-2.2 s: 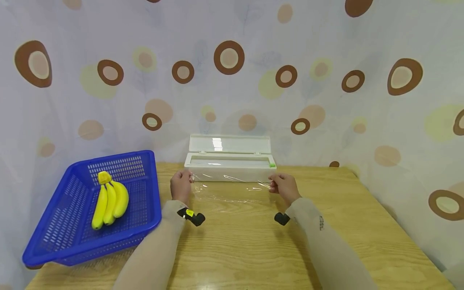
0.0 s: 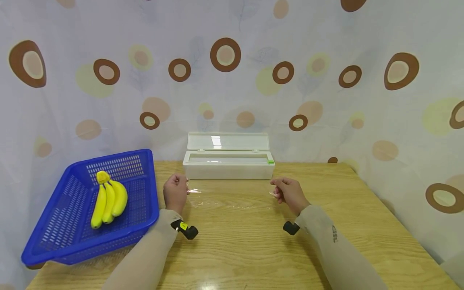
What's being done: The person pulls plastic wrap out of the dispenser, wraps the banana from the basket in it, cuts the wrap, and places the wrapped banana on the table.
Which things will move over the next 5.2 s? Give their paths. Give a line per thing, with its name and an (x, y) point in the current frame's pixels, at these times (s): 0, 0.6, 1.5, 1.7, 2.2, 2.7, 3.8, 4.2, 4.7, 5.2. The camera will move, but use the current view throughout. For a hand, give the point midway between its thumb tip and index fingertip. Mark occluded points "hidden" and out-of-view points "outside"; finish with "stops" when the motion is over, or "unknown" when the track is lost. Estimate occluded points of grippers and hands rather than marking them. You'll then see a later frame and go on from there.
sheet of clear plastic wrap: (230, 187) (230, 189) (231, 193) (231, 194) (230, 196) (231, 199) (231, 202) stops
left hand: (193, 178) (192, 181) (192, 187) (192, 188) (192, 192) (192, 195) (191, 205) (190, 206) (189, 205) (192, 201)
right hand: (276, 180) (277, 183) (279, 190) (279, 191) (279, 196) (280, 200) (279, 209) (281, 211) (285, 214) (286, 208)

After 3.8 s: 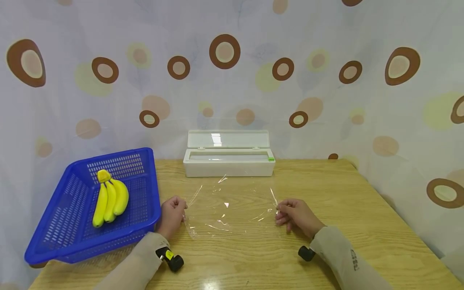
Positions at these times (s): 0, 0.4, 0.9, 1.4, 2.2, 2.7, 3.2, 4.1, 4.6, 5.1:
left hand: (192, 203) (191, 204) (190, 203) (193, 199) (230, 205) (229, 179) (218, 168) (195, 156) (174, 151) (157, 152)

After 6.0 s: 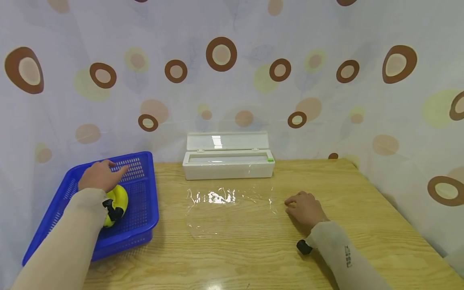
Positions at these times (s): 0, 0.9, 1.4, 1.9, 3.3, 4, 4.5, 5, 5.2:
bunch of yellow bananas: (115, 199) (116, 198) (118, 196) (122, 194) (123, 188) (126, 179) (131, 171) (139, 166) (143, 164)
left hand: (131, 166) (126, 187) (127, 194) (132, 200) (132, 195) (136, 187) (143, 178) (152, 169) (155, 165)

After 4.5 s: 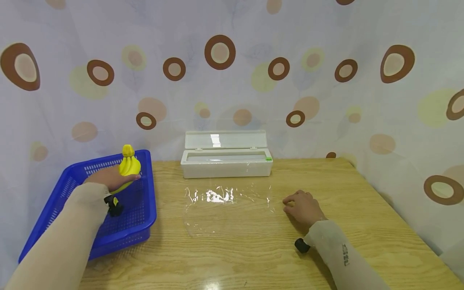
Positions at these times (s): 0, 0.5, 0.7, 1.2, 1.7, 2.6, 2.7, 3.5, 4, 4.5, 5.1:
bunch of yellow bananas: (128, 169) (137, 164) (142, 162) (150, 159) (158, 157) (187, 157) (191, 158) (217, 171) (228, 181) (238, 194) (241, 200)
left hand: (140, 176) (150, 167) (153, 164) (161, 161) (171, 161) (196, 159) (199, 160) (225, 171) (236, 180) (244, 193) (249, 198)

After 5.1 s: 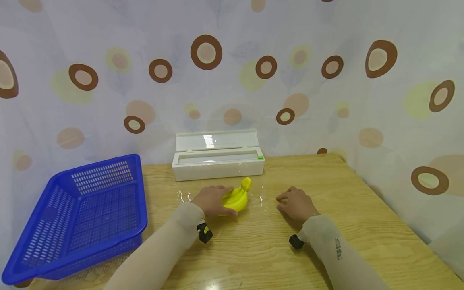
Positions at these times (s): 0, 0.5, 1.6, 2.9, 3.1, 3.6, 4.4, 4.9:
bunch of yellow bananas: (234, 201) (235, 202) (227, 204) stops
sheet of clear plastic wrap: (223, 205) (223, 205) (223, 205) (220, 201) (220, 201) (220, 197) (220, 193) (220, 192)
left hand: (241, 198) (242, 200) (228, 203) (211, 233) (212, 231) (211, 218) (210, 205) (211, 201)
right hand: (280, 201) (280, 201) (273, 193) (243, 230) (243, 231) (244, 227) (239, 211) (239, 205)

